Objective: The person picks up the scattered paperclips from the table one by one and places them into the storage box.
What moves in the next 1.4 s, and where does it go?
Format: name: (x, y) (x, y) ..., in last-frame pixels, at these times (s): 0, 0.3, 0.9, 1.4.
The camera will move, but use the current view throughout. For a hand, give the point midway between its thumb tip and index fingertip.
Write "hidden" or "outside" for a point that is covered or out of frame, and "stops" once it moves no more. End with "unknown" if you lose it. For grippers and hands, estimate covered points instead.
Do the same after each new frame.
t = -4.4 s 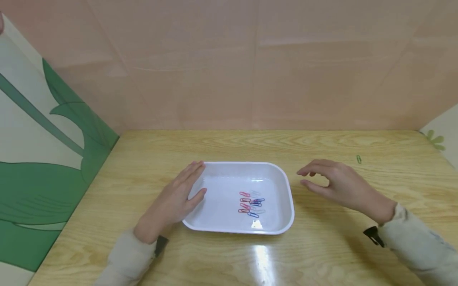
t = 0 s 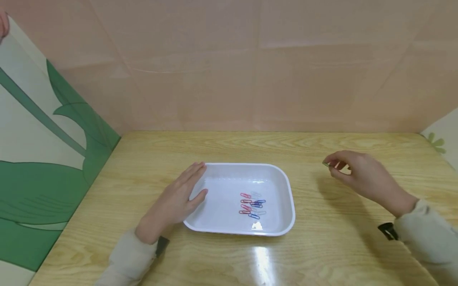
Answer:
green paperclip: (326, 164) (319, 167) (298, 173) (272, 184)
right hand: (336, 168) (329, 169) (308, 176) (283, 187)

